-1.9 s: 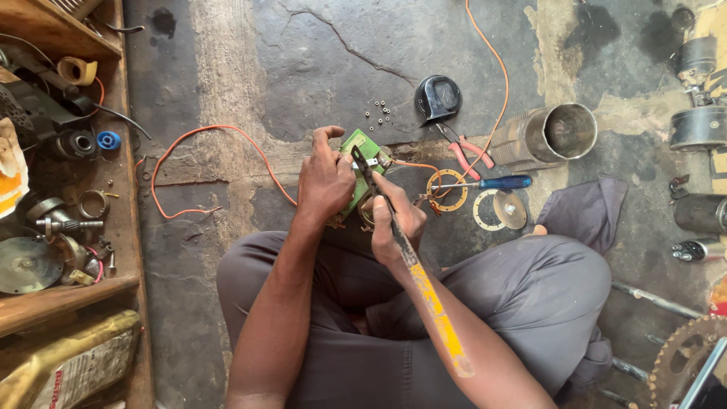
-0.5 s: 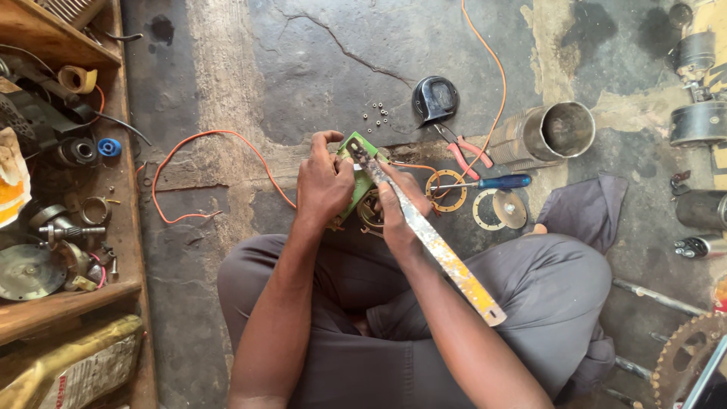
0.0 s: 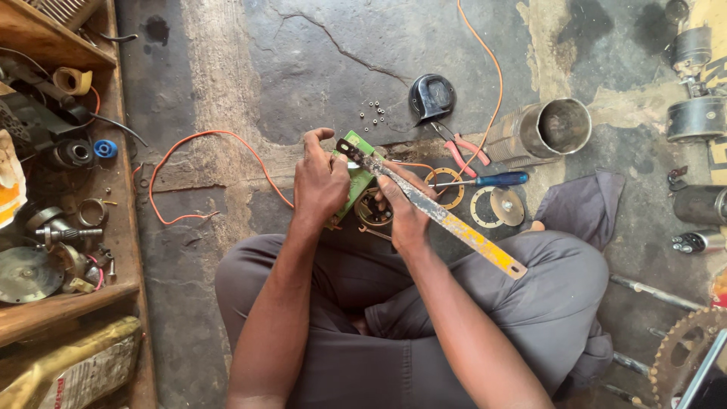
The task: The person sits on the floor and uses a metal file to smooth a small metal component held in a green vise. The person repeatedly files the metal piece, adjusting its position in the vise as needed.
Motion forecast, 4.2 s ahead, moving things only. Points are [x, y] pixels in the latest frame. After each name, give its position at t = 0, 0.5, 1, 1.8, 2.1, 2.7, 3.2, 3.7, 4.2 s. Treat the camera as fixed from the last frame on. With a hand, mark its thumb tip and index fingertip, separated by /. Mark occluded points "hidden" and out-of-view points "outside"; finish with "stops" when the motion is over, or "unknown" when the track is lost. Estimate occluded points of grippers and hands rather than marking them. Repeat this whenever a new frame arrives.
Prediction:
worn yellow hacksaw blade: [429, 207] [422, 216] [460, 234] [442, 240] [443, 242] [428, 263] [413, 263] stops
left hand: [339, 158]/[325, 131] [341, 157]/[330, 133] [346, 158]/[334, 138] [350, 158]/[350, 144] [350, 160]/[350, 146] [348, 162]/[354, 152] stops
right hand: [383, 179]/[385, 162] [381, 182]/[380, 168] [402, 184]/[396, 169] [368, 177]/[379, 148] [373, 173]/[375, 156] [374, 181]/[380, 160] [371, 180]/[376, 165] stops

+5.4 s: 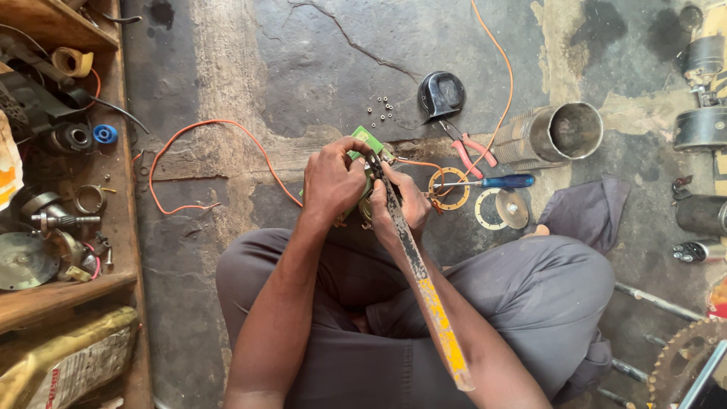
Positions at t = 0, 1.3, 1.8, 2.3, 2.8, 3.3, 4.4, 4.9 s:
worn yellow hacksaw blade: [418, 266] [412, 269] [412, 269] [394, 274] [410, 270] [405, 278] [414, 266] [416, 269]

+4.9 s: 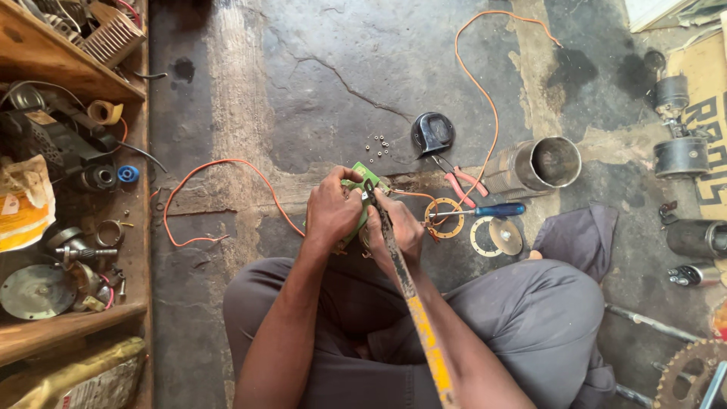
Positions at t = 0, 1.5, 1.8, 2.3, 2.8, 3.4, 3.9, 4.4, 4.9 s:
left hand: [355, 192]/[354, 180] [357, 188]/[354, 178] [350, 189]/[353, 175] [349, 191]/[351, 174] [350, 191]/[345, 172] [349, 193]/[345, 174] [351, 189]/[344, 170] stops

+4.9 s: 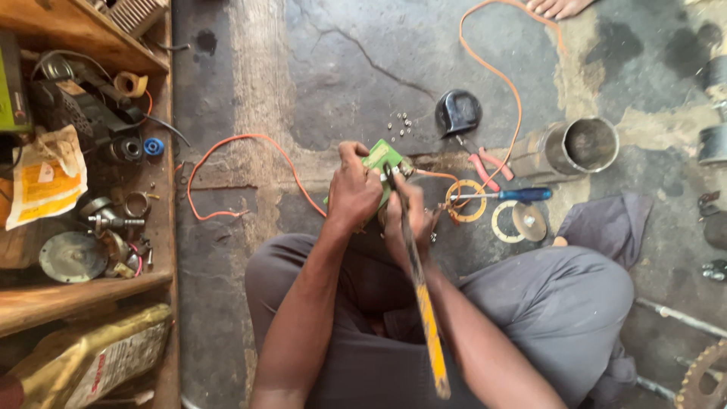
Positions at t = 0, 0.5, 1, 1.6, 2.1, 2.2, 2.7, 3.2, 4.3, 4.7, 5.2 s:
worn yellow hacksaw blade: [417, 276] [412, 279] [444, 280] [421, 299] [422, 271] [436, 264] [561, 271] [543, 280] [536, 248] [540, 232] [537, 245]
small flat metal contact strip: [385, 176] [388, 172] [386, 174] [393, 177] [389, 175] [389, 174] [363, 154] [341, 155] [358, 165] [355, 176] [358, 185]
left hand: [370, 169]/[356, 149] [368, 167]/[354, 147] [368, 171]/[364, 156] [380, 183]/[372, 163] [380, 177]/[370, 157] [378, 170]/[368, 152] [351, 150]/[352, 144] [332, 155]/[332, 143] [344, 167]/[352, 162] [347, 176]/[350, 167] [352, 195]/[348, 159]
right hand: [392, 195]/[398, 175] [393, 200]/[397, 179] [409, 193]/[412, 175] [399, 209]/[407, 194] [396, 191]/[402, 173] [399, 183]/[406, 165] [536, 169]/[540, 150] [501, 181]/[503, 165] [448, 190]/[449, 182] [453, 189]/[451, 186] [428, 204]/[428, 198]

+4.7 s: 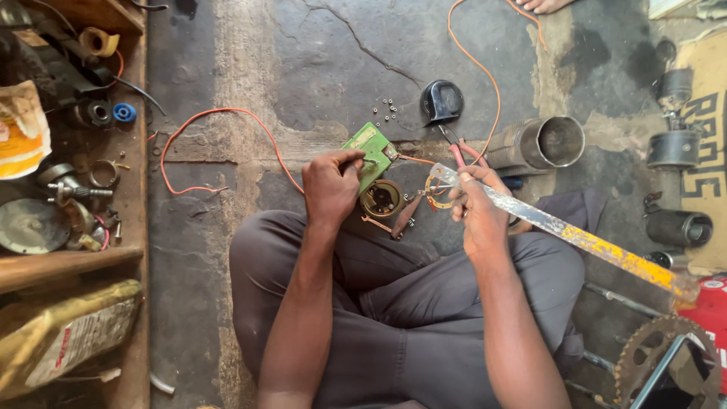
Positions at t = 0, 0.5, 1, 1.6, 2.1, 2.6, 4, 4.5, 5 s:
worn yellow hacksaw blade: [552, 225] [549, 237] [484, 141] [432, 171] [389, 169] [397, 197] [387, 174] [395, 169] [389, 177]
small flat metal contact strip: [365, 161] [369, 171] [378, 172] [390, 170] [392, 169] [394, 174] [392, 173] [388, 175] [395, 172]
left hand: [357, 161]/[360, 151] [363, 181]/[359, 143] [375, 178]/[367, 158] [376, 171]/[377, 168] [378, 175]/[366, 161] [378, 179]/[358, 159] stops
right hand: [466, 178]/[462, 175] [440, 192]/[440, 186] [432, 199]/[438, 189] [422, 219]/[431, 178] [415, 226]/[412, 179] [413, 240]/[407, 191] [408, 222]/[398, 173] [412, 218]/[404, 168] [410, 227]/[399, 177]

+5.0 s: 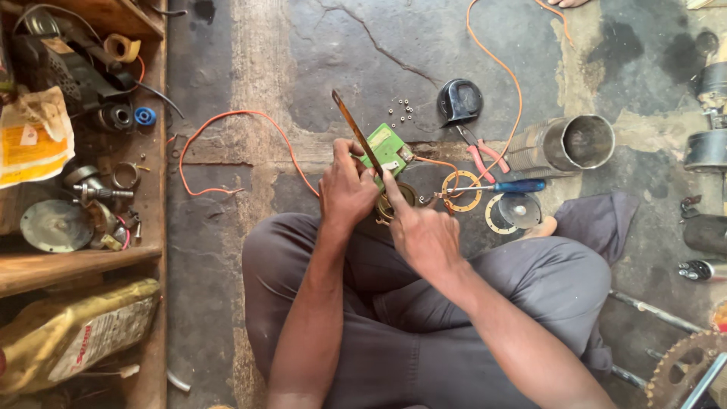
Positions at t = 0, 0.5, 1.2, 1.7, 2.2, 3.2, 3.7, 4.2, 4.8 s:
left hand: [369, 170]/[353, 150] [377, 175]/[365, 157] [377, 173]/[373, 162] [375, 168]/[372, 158] [372, 157]/[366, 161] [371, 161]/[373, 177] [369, 161]/[376, 175] [373, 159]/[377, 172] [370, 159]/[375, 169]
right hand: [399, 220]/[389, 171] [405, 214]/[397, 167] [403, 210]/[402, 160] [398, 212]/[403, 160] [398, 217]/[402, 166] [397, 214]/[399, 163] [395, 222]/[394, 171] [392, 216]/[392, 164] [396, 222]/[398, 167]

